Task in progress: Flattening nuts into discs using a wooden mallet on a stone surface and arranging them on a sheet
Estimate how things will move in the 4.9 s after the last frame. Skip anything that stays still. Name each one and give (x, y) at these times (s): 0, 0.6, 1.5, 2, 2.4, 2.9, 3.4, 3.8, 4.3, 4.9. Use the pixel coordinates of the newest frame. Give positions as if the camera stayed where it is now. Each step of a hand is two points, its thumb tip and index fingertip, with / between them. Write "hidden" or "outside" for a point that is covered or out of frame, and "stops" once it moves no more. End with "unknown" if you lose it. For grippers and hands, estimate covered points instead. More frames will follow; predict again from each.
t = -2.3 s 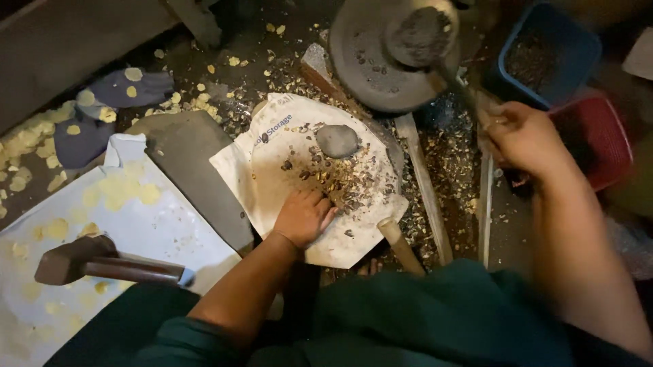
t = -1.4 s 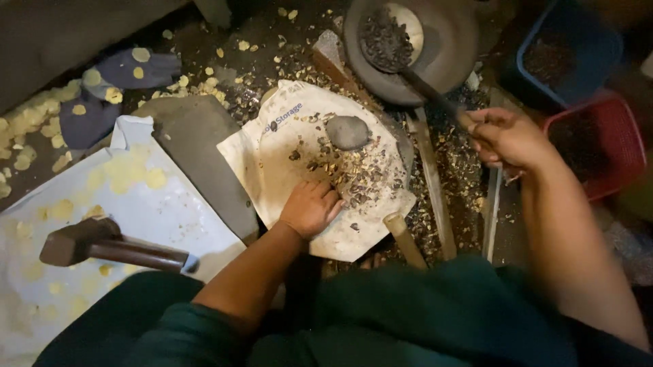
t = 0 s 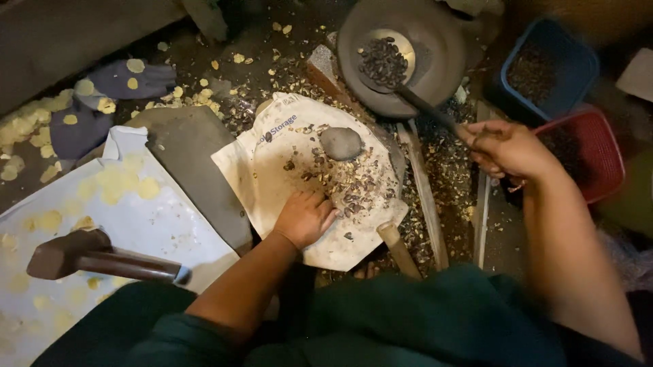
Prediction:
long-handled perforated metal ladle: (426, 108) (431, 107) (438, 108) (446, 111) stops
round grey stone: (340, 143) (340, 143) (340, 143) (340, 143) (340, 143) (340, 143) (340, 143) (345, 144) (329, 182) (343, 181)
handful of roasted nuts: hidden hidden hidden hidden (370, 63) (294, 139) (312, 189) (302, 185) (295, 179) (304, 185)
left hand: (339, 211)/(326, 210) (339, 211)/(325, 210) (339, 212)/(327, 207) (338, 213)/(327, 210) (325, 186)/(320, 199) (288, 128)/(318, 125) (327, 190)/(329, 185) (318, 189)/(314, 178) (312, 184)/(314, 172) (327, 186)/(322, 177)
right hand: (464, 138)/(460, 133) (481, 140)/(466, 131) (494, 144)/(475, 128) (397, 79)/(407, 69) (379, 82)/(384, 58) (339, 106)/(334, 93) (360, 181)/(359, 176) (341, 158)/(337, 134) (325, 198)/(326, 170) (338, 198)/(343, 173)

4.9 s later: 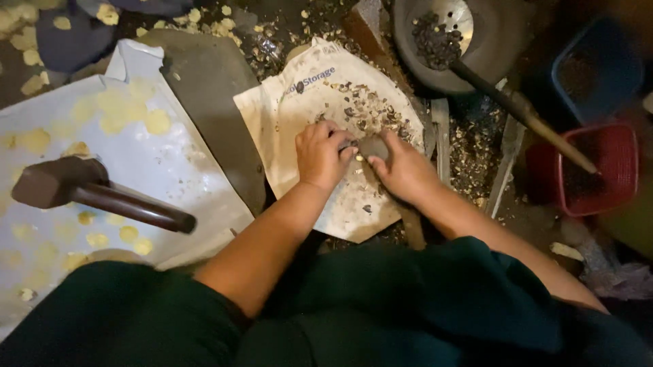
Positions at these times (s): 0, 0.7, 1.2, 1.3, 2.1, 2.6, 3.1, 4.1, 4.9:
round grey stone: (374, 149) (359, 134) (349, 143) (355, 136) (359, 145) (353, 136) (346, 139) (378, 109) (378, 109)
handful of roasted nuts: (347, 146) (339, 145) (329, 146) (331, 146) (346, 155) stops
left hand: (352, 152)/(350, 141) (339, 150)/(336, 144) (325, 155)/(330, 139) (325, 153)/(332, 139) (338, 163)/(318, 129) (345, 171)/(325, 126) (342, 171)/(324, 128) (344, 167)/(326, 130) (335, 152)/(335, 131)
right hand: (369, 166)/(377, 140) (358, 151)/(367, 132) (351, 162)/(349, 132) (355, 152)/(359, 126) (361, 167)/(365, 139) (345, 147)/(360, 124) (350, 161)/(349, 131) (367, 158)/(370, 150) (368, 173)/(366, 171)

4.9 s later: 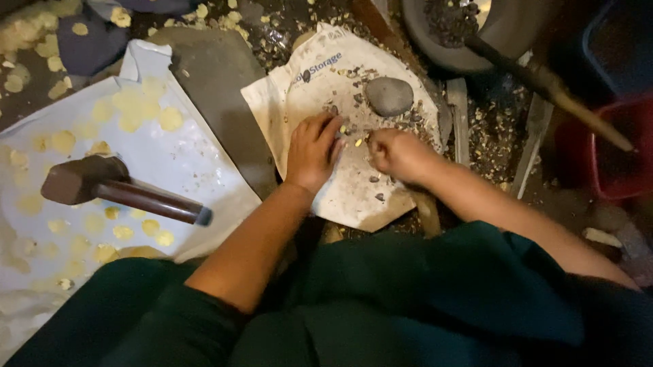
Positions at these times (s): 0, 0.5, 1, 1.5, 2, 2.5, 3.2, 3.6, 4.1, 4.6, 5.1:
dark brown mallet: (109, 188) (109, 188) (109, 188) (110, 184) (172, 138) (157, 123) (135, 128) (99, 95) (92, 130) (116, 145) (98, 120)
white plastic sheet with yellow discs: (120, 163) (120, 163) (120, 163) (120, 163) (120, 163) (120, 163) (120, 163) (120, 163) (117, 189) (97, 194) (80, 198)
handful of roasted nuts: (353, 138) (335, 135) (195, 158) (60, 179) hidden hidden hidden hidden hidden hidden hidden
left hand: (344, 141)/(342, 120) (331, 112)/(346, 111) (266, 105)/(286, 103) (83, 174)/(73, 164) (124, 152)/(110, 134) (38, 194)/(2, 189) (23, 188)/(32, 177) (102, 159)/(64, 129) (61, 197)/(19, 183) (20, 216)/outside (54, 197)/(37, 191)
right hand: (378, 162)/(376, 159) (342, 148)/(331, 131) (366, 110)/(364, 97) (112, 210)/(126, 184) (169, 165)/(190, 149) (161, 147)/(178, 132) (141, 154)/(156, 138) (112, 137)/(122, 126) (98, 163)/(115, 143) (125, 171)/(139, 153) (105, 145)/(123, 125)

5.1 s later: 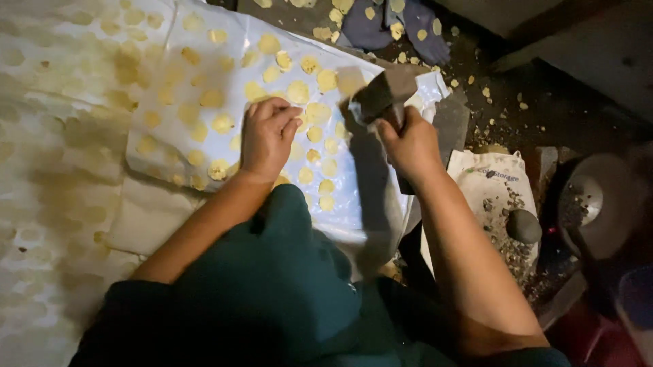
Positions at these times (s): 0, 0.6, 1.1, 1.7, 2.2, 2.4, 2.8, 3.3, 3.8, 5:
dark brown mallet: (388, 104) (400, 196) (533, 174) (436, 157) (436, 154) (449, 147) (501, 146) (438, 139) (428, 145) (354, 161)
left hand: (302, 120)/(301, 109) (303, 107)/(305, 105) (412, 154)/(426, 129) (305, 122)/(301, 115) (286, 104)/(284, 95) (336, 119)/(339, 116) (393, 150)/(408, 129) (328, 130)/(316, 100) (322, 135)/(302, 91) (330, 146)/(327, 108)
right hand: (380, 124)/(399, 121) (387, 209)/(405, 215) (484, 179)/(496, 186) (422, 172)/(439, 169) (419, 171)/(437, 170) (428, 169)/(445, 170) (477, 162)/(488, 170) (420, 160)/(437, 163) (415, 166)/(434, 160) (399, 193)/(401, 164)

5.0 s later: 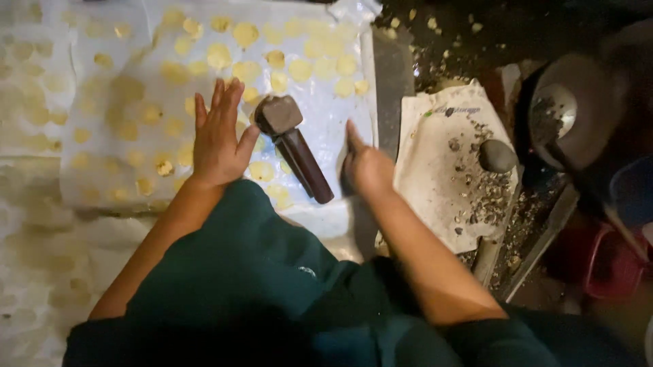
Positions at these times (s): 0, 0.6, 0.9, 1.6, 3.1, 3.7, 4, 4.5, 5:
round grey stone: (497, 156) (497, 156) (497, 156) (497, 156) (497, 156) (497, 156) (497, 156) (491, 173) (483, 172)
white plastic sheet with yellow discs: (219, 112) (220, 111) (236, 93) stops
handful of roasted nuts: hidden hidden hidden hidden (529, 116) (425, 160) (460, 174) (467, 176) (460, 164)
left hand: (259, 126)/(242, 86) (256, 125)/(238, 85) (220, 119)/(220, 77) (463, 212)/(463, 210) (493, 203)/(480, 201) (434, 138)/(436, 147) (460, 175)/(471, 169) (468, 180)/(467, 175) (457, 166)/(462, 163)
right hand: (353, 154)/(347, 123) (365, 139)/(357, 109) (537, 148)/(539, 152) (605, 206)/(596, 207) (520, 122)/(536, 117) (462, 156)/(464, 140) (489, 188)/(497, 184) (490, 187)/(502, 164) (487, 181)/(497, 166)

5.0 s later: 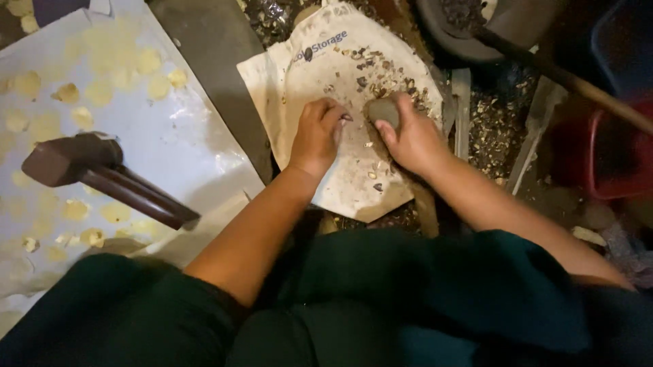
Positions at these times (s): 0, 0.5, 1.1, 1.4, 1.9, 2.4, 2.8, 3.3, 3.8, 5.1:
round grey stone: (383, 113) (385, 111) (369, 112) (366, 103) (357, 100) (344, 114) (351, 108) (345, 104) (348, 111) (406, 86)
handful of roasted nuts: (346, 117) (361, 119) (342, 118) (346, 121) (329, 115) (326, 114) hidden hidden hidden (357, 131)
left hand: (343, 121)/(347, 115) (360, 124)/(357, 116) (340, 117)/(342, 115) (345, 125)/(341, 97) (327, 119)/(329, 113) (324, 117)/(325, 109) (318, 112)/(326, 101) (329, 123)/(320, 95) (338, 126)/(325, 95) (340, 128)/(339, 115)
right hand: (376, 127)/(388, 102) (384, 127)/(389, 101) (367, 132)/(381, 104) (366, 118)/(375, 84) (358, 121)/(365, 92) (346, 134)/(344, 103) (351, 131)/(359, 104) (349, 123)/(343, 88) (344, 134)/(354, 101) (376, 147)/(377, 140)

